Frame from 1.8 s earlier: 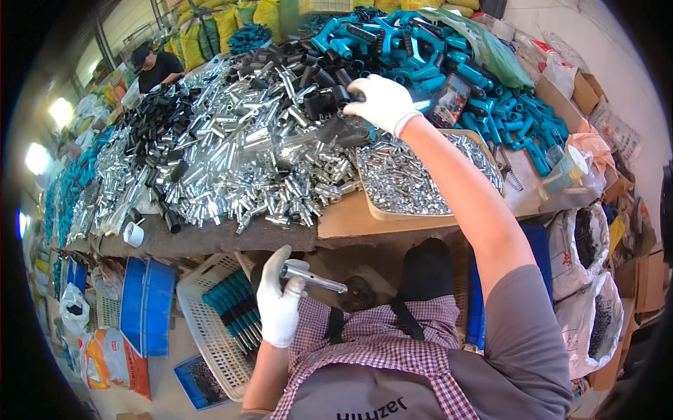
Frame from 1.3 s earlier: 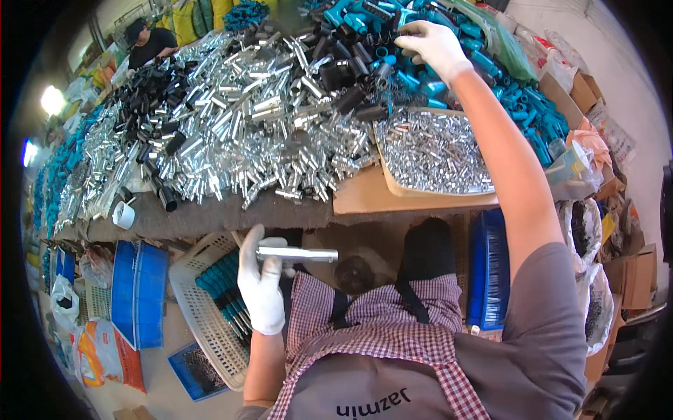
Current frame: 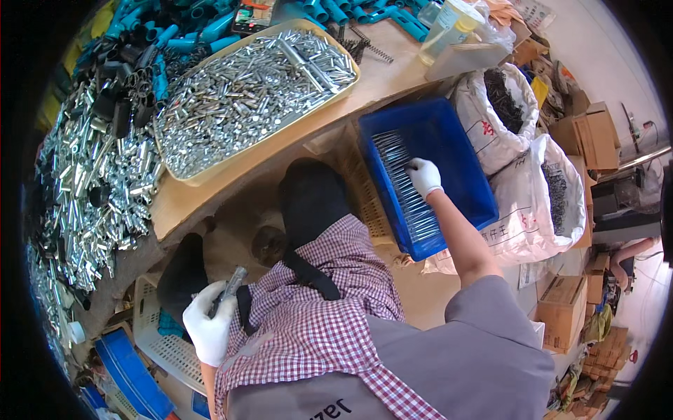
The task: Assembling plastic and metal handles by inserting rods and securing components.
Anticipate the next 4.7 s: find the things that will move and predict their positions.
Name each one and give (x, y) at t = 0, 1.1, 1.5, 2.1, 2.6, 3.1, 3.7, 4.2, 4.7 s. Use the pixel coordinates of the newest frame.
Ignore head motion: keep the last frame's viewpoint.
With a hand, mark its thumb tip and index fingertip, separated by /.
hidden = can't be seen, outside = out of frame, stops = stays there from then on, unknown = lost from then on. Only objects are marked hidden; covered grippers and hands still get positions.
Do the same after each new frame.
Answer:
slotted silver metal tube: (230, 288) (229, 282) (192, 290) (182, 301) (186, 313) (205, 319) (197, 321) (191, 311) (201, 304)
thin metal plunger rod: hidden (401, 142) (222, 283) (216, 300) (223, 249) (222, 278) hidden hidden hidden
left hand: (229, 303)/(223, 288) (237, 298)/(226, 280) (208, 310)/(187, 286) (184, 316)/(180, 296) (198, 328)/(181, 308) (218, 331)/(203, 311) (218, 330)/(203, 311) (198, 329)/(191, 314) (201, 321)/(195, 304)
right hand: (406, 167)/(405, 165) (400, 137)/(401, 132) (226, 283)/(218, 271) (222, 306)/(217, 293) (235, 245)/(235, 237) (222, 293)/(220, 279) (198, 281)/(189, 281) (308, 67)/(295, 65) (369, 27)/(370, 28)

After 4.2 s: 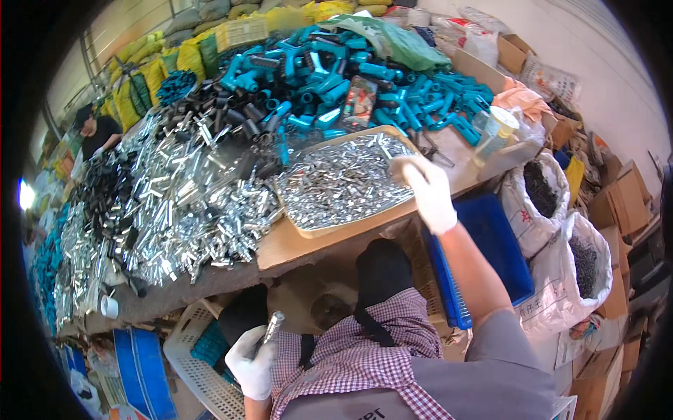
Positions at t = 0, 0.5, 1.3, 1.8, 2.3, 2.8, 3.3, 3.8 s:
slotted silver metal tube: (270, 330) (284, 326) (304, 310) (295, 354) (291, 356) hidden hidden hidden
teal plastic sleeve: hidden hidden (377, 240) (324, 337) (318, 339) (315, 344) (315, 325) (293, 344)
left hand: (272, 345)/(267, 333) (279, 339)/(277, 325) (309, 324)/(298, 307) (315, 360)/(298, 332) (318, 365)/(305, 332) (335, 351)/(324, 318) (323, 347)/(307, 318) (311, 351)/(297, 327)
right hand: (406, 170)/(395, 166) (437, 135)/(438, 135) (407, 220)/(394, 217) (332, 333)/(327, 324) (323, 336)/(310, 319) (321, 336)/(306, 320) (326, 202)/(331, 198) (314, 330)/(306, 327)

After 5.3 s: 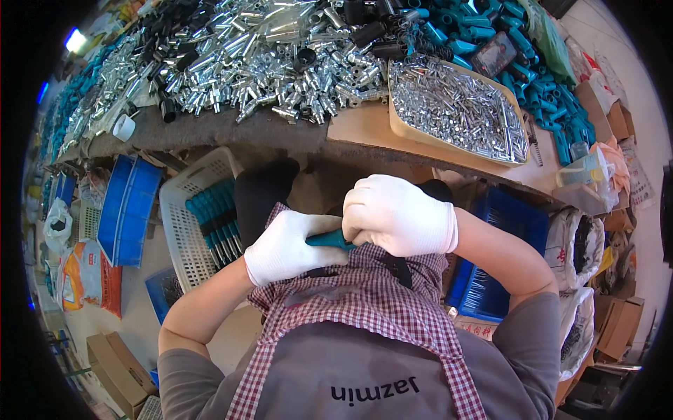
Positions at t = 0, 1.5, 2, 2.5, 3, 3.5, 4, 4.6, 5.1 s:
teal plastic sleeve: (329, 239) (358, 211) (353, 213) (357, 218) (353, 215) (361, 206) (358, 213) (365, 198) (351, 184)
left hand: (344, 262)/(345, 230) (343, 237)/(347, 200) (337, 236)/(341, 201) (337, 240)/(349, 200) (347, 230)/(368, 172) (349, 223)/(376, 166) (366, 233)/(363, 187) (348, 223)/(354, 192) (341, 211)/(336, 183)
right hand: (357, 242)/(357, 237) (437, 124)/(445, 120) (442, 116)/(442, 115) (387, 177)/(378, 174) (372, 206)/(372, 195) (380, 206)/(374, 189) (383, 223)/(377, 195) (480, 71)/(492, 68) (482, 72)/(487, 60)

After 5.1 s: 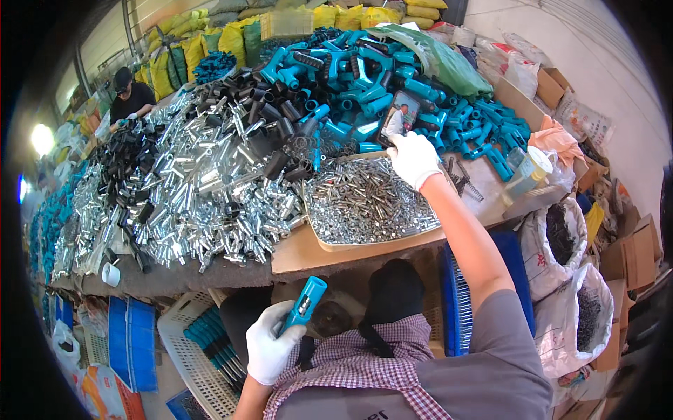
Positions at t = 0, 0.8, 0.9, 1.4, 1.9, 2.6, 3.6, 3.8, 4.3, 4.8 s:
slotted silver metal tube: hidden hidden hidden hidden (294, 355) (248, 353) (307, 372) (318, 361) hidden hidden
teal plastic sleeve: (304, 306) (300, 307) (301, 310) (289, 314) (294, 300) (229, 305) (323, 326) (324, 327) (341, 314) (335, 313)
black plastic grip sleeve: hidden hidden hidden hidden hidden (230, 214) (343, 291) (335, 297) (342, 316) (335, 313)
left hand: (303, 330)/(292, 308) (298, 325)/(294, 303) (300, 328)/(296, 305) (286, 329)/(288, 308) (294, 324)/(290, 299) (218, 318)/(236, 300) (310, 337)/(317, 328) (315, 319)/(329, 310) (350, 331)/(340, 299) (351, 327)/(329, 297)
right hand: (391, 147)/(391, 131) (344, 233)/(348, 227) (343, 231)/(347, 225) (330, 258)/(331, 252) (302, 307)/(304, 297) (243, 224)/(235, 205) (343, 276)/(330, 250) (342, 290)/(332, 257) (464, 179)/(466, 170) (469, 183)/(473, 178)

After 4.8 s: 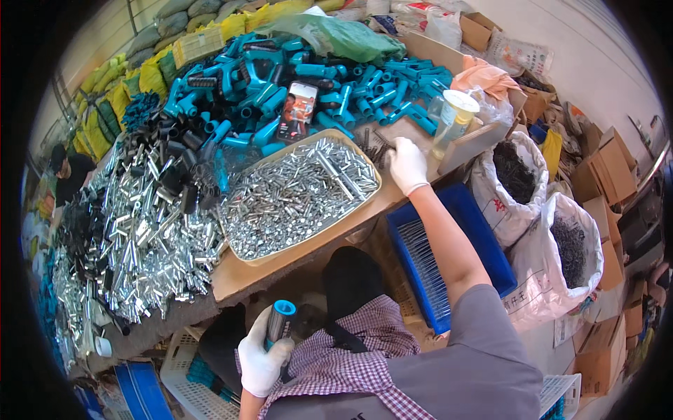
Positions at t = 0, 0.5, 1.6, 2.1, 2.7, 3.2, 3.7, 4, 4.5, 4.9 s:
teal plastic sleeve: (279, 324) (270, 341) (218, 334) (224, 337) (223, 334) (223, 331) (222, 332) (218, 334) (232, 360) (234, 362)
black plastic grip sleeve: (279, 324) (277, 330) (219, 330) (224, 332) (223, 329) (223, 328) (222, 329) (218, 329) (234, 354) (235, 358)
dark coil spring: (385, 142) hidden (217, 306) (227, 306) (225, 304) (223, 301) (222, 301) (216, 299) (235, 325) (237, 326)
teal pistol-grip handle: hidden hidden hidden hidden hidden hidden (229, 100) (228, 214) (296, 374) (292, 329)
left hand: (293, 336)/(272, 309) (288, 351)/(266, 313) (231, 336)/(211, 319) (239, 342)/(213, 316) (237, 339)/(213, 315) (236, 336)/(216, 318) (233, 342)/(215, 318) (229, 345)/(218, 319) (251, 374)/(228, 340) (247, 380)/(224, 343)
right hand: (390, 150)/(394, 142) (288, 302)/(282, 298) (249, 99)/(252, 100) (255, 101)/(259, 100) (250, 107)/(250, 107) (256, 107)/(251, 103) (227, 101)/(221, 89) (219, 179)/(207, 156) (300, 378)/(284, 350) (306, 371)/(282, 312)

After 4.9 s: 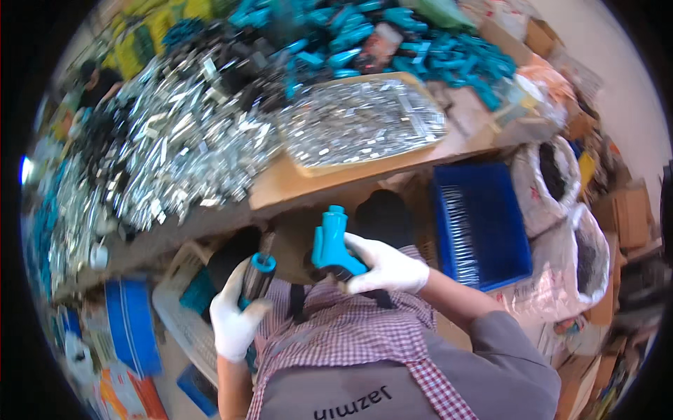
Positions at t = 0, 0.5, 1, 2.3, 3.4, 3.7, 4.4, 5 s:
slotted silver metal tube: hidden hidden hidden hidden hidden hidden (242, 236) (257, 269)
teal plastic sleeve: (254, 283) (291, 241) (287, 260) (254, 306) (278, 323) (275, 319) (270, 250) (286, 263)
black plastic grip sleeve: (257, 279) (284, 245) (278, 269) (269, 287) (292, 314) (290, 307) (299, 268) hidden
dark coil spring: (268, 243) (302, 226) (296, 245) hidden hidden hidden hidden hidden
teal pistol-grip handle: (336, 250) (359, 232) (338, 237) (308, 243) (317, 290) (318, 273) (330, 283) (367, 223)
left hand: (266, 306)/(246, 262) (290, 278)/(285, 237) (288, 294)/(276, 250) (270, 313)/(257, 284) (277, 316)/(272, 302) (277, 319)/(271, 311) (188, 226)/(183, 218) (235, 270)/(240, 269)
right hand: (348, 298)/(324, 232) (362, 254)/(367, 196) (364, 246)/(357, 202) (325, 202)/(293, 192) (283, 268)/(265, 256) (281, 245)/(277, 235) (269, 262)/(255, 241) (293, 275)/(269, 253)

